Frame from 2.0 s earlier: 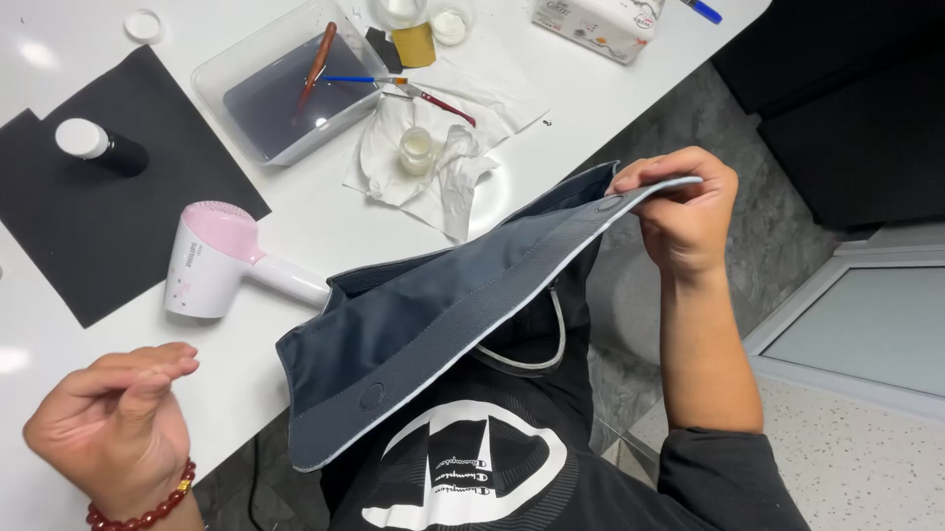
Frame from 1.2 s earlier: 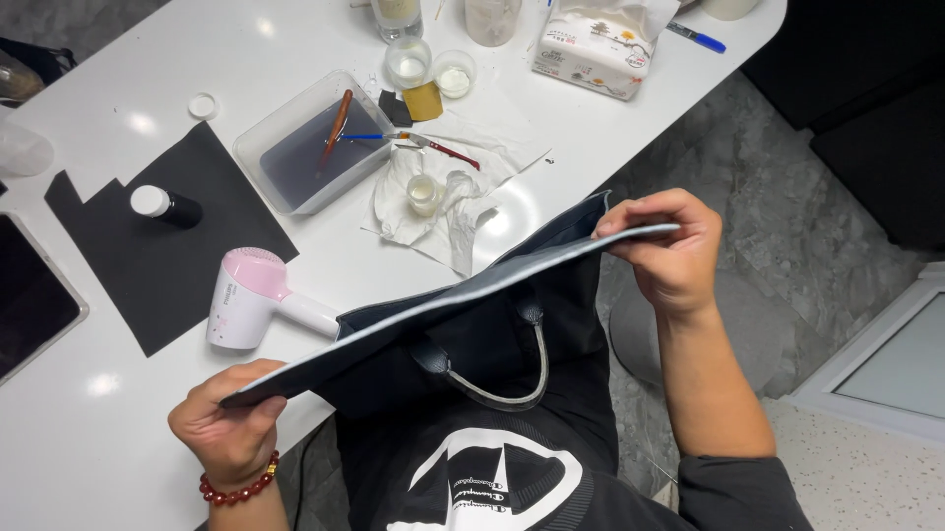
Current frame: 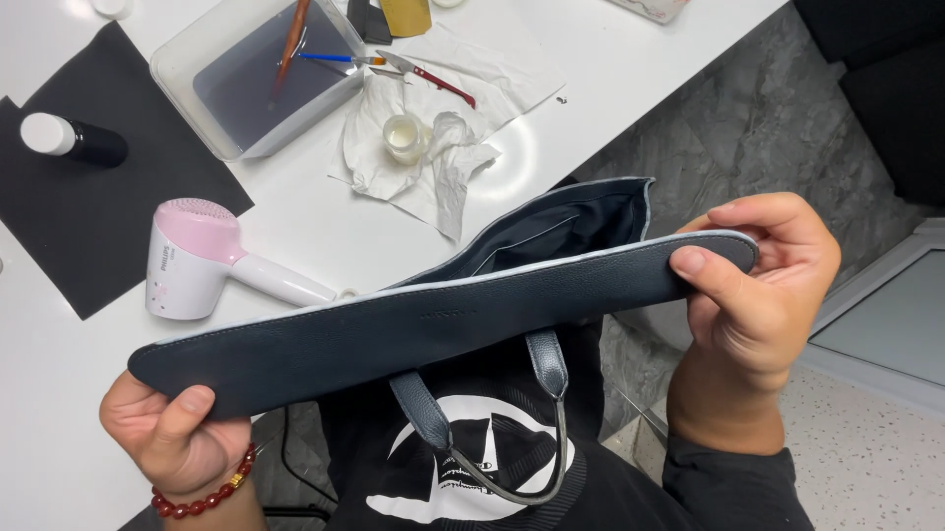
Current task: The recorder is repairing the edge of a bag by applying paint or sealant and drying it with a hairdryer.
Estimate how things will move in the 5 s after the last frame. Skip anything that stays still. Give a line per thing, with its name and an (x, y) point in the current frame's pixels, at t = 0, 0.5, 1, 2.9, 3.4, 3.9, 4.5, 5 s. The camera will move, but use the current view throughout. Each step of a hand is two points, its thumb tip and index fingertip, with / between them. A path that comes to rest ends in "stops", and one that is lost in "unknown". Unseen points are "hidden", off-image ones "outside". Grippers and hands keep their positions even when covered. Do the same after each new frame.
dark blue leather bag: (465, 313) (477, 332) (420, 469) outside outside outside (383, 473) outside
pink and white hairdryer: (204, 260) (204, 260) (204, 260) hidden hidden hidden outside (397, 433)
left hand: (195, 389)/(196, 359) (268, 413)/(243, 387) outside outside outside outside outside outside
right hand: (688, 250)/(718, 228) (715, 281)/(745, 244) (521, 121)/(512, 93) unknown

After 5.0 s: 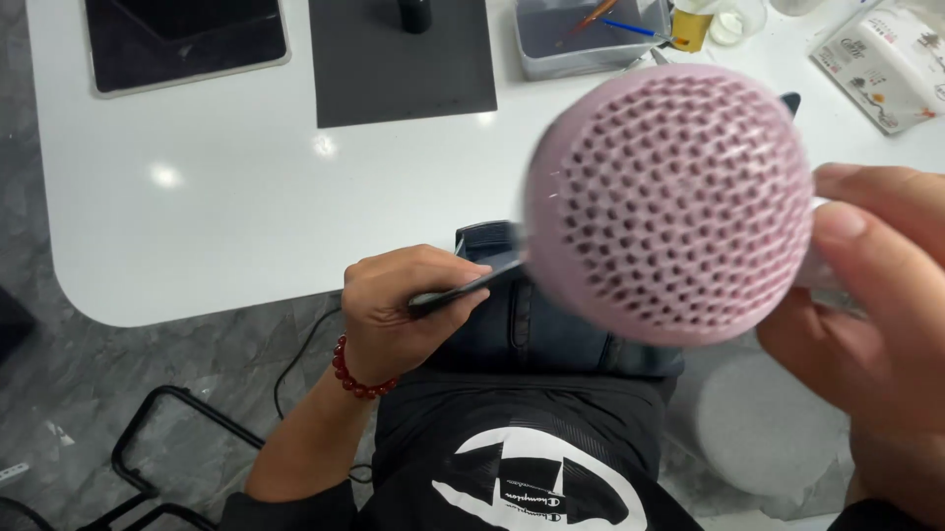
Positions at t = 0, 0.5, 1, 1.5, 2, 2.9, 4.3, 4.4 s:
dark blue leather bag: (554, 327) (607, 273) (616, 270) (610, 280) (610, 288) (592, 257) (649, 278) (651, 276)
pink and white hairdryer: (667, 204) outside outside (914, 240) outside (662, 373) outside outside
left hand: (484, 297)/(476, 283) (483, 290)/(478, 280) (478, 295)/(476, 283) (488, 308)/(482, 289) (491, 308)/(483, 293) (484, 320)/(481, 302) (493, 312)/(483, 291) (493, 310)/(481, 288)
right hand: (734, 254)/(820, 220) outside outside (927, 260)/outside (925, 293)/outside (705, 367)/(755, 373) outside outside

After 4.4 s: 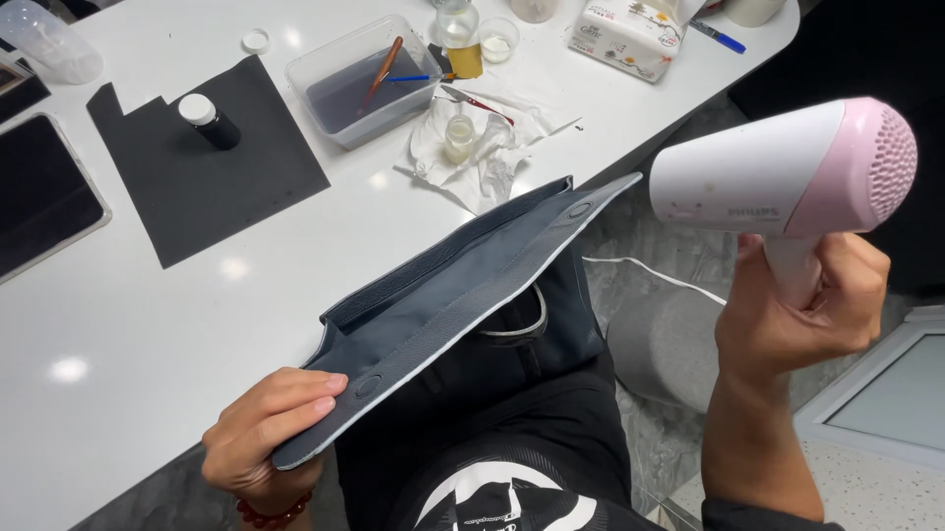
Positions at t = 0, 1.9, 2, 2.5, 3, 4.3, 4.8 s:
dark blue leather bag: (472, 313) (429, 360) (427, 361) (421, 349) (349, 375) (562, 382) (466, 367)
pink and white hairdryer: (790, 174) hidden (656, 375) (593, 421) hidden (431, 467) (709, 263)
left hand: (337, 408)/(327, 390) (347, 420)/(335, 408) (348, 420)/(335, 408) (355, 420)/(343, 408) (346, 390)/(330, 389) (344, 381)/(331, 378) (352, 396)/(335, 397)

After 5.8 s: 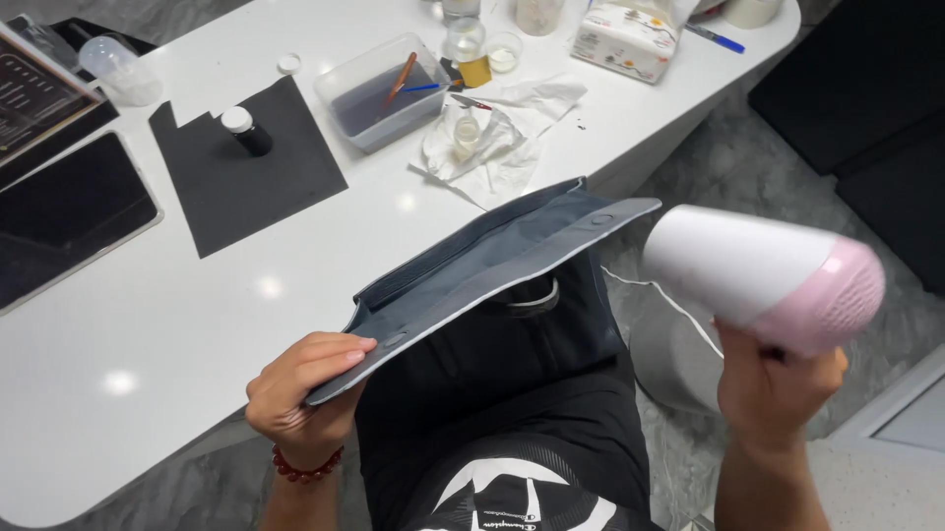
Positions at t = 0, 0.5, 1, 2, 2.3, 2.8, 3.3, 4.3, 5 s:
dark blue leather bag: (487, 298) (499, 302) (496, 297) (465, 322) (454, 322) (435, 323) (467, 322) (432, 395) (337, 481)
pink and white hairdryer: (768, 280) (730, 332) (742, 327) (693, 276) (649, 339) (607, 366) (625, 341) (566, 334) (425, 440)
left hand: (376, 358)/(362, 352) (375, 350)/(362, 348) (378, 351)/(365, 348) (370, 346)/(355, 345) (369, 347)/(353, 346) (371, 351)/(357, 346) (378, 330)/(365, 330) (351, 378)/(336, 381) (268, 457)/(250, 468)
right hand: (726, 298)/(741, 297) (741, 306)/(752, 303) (732, 305)/(747, 304) (645, 312)/(660, 307) (612, 350)/(626, 331) (600, 362)/(610, 338) (625, 350)/(647, 335) (541, 384)/(572, 373) (458, 442)/(467, 421)

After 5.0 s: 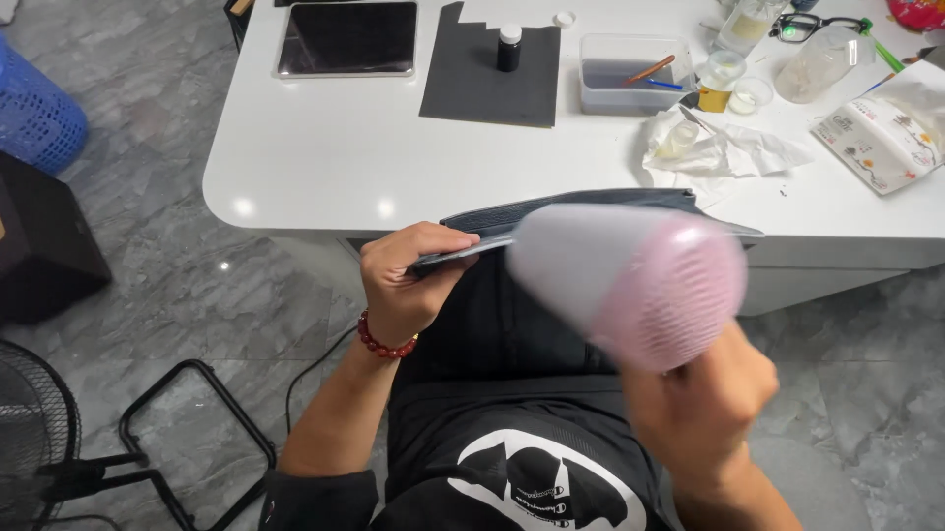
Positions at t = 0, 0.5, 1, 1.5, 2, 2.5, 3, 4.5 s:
dark blue leather bag: (509, 295) (565, 276) (581, 267) (594, 268) (583, 276) (553, 288) (574, 234) (532, 290)
pink and white hairdryer: (632, 283) (832, 315) (856, 436) (812, 394) (859, 291) (719, 277) (531, 311) (647, 222)
left hand: (474, 248)/(470, 241) (490, 307)/(479, 292) (500, 327)/(487, 305) (490, 286)/(484, 277) (473, 265)/(468, 256) (464, 255)/(460, 243) (460, 254)/(457, 240) (472, 252)/(462, 247)
right hand: (657, 299)/(683, 282) (754, 344)/(796, 335) (843, 372)/(870, 380) (778, 403)/(802, 407) (771, 332)/(791, 333) (687, 311)/(720, 295) (591, 311)/(606, 287) (616, 286)/(636, 268)

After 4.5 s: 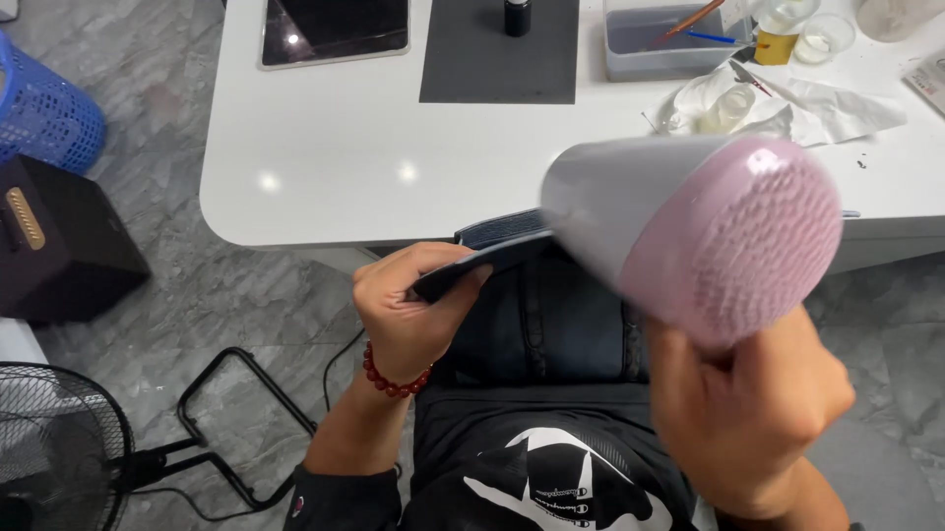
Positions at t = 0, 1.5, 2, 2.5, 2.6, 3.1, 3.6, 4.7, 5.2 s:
dark blue leather bag: (554, 302) (612, 257) (607, 285) (607, 266) (613, 272) (602, 285) (609, 301) stops
pink and white hairdryer: (697, 233) (813, 75) (629, 105) outside outside outside outside outside outside
left hand: (485, 259)/(473, 254) (470, 269)/(457, 259) (477, 271)/(462, 258) (470, 272)/(452, 266) (473, 275)/(456, 269) (480, 276)/(473, 257) (458, 272)/(448, 254) (472, 307)/(461, 296) (487, 305)/(475, 295)
right hand: (656, 308)/(682, 290) (789, 163)/(842, 146) (697, 186)/(705, 72) outside (898, 122)/(926, 83) (852, 195)/(866, 177) (907, 264)/outside outside outside

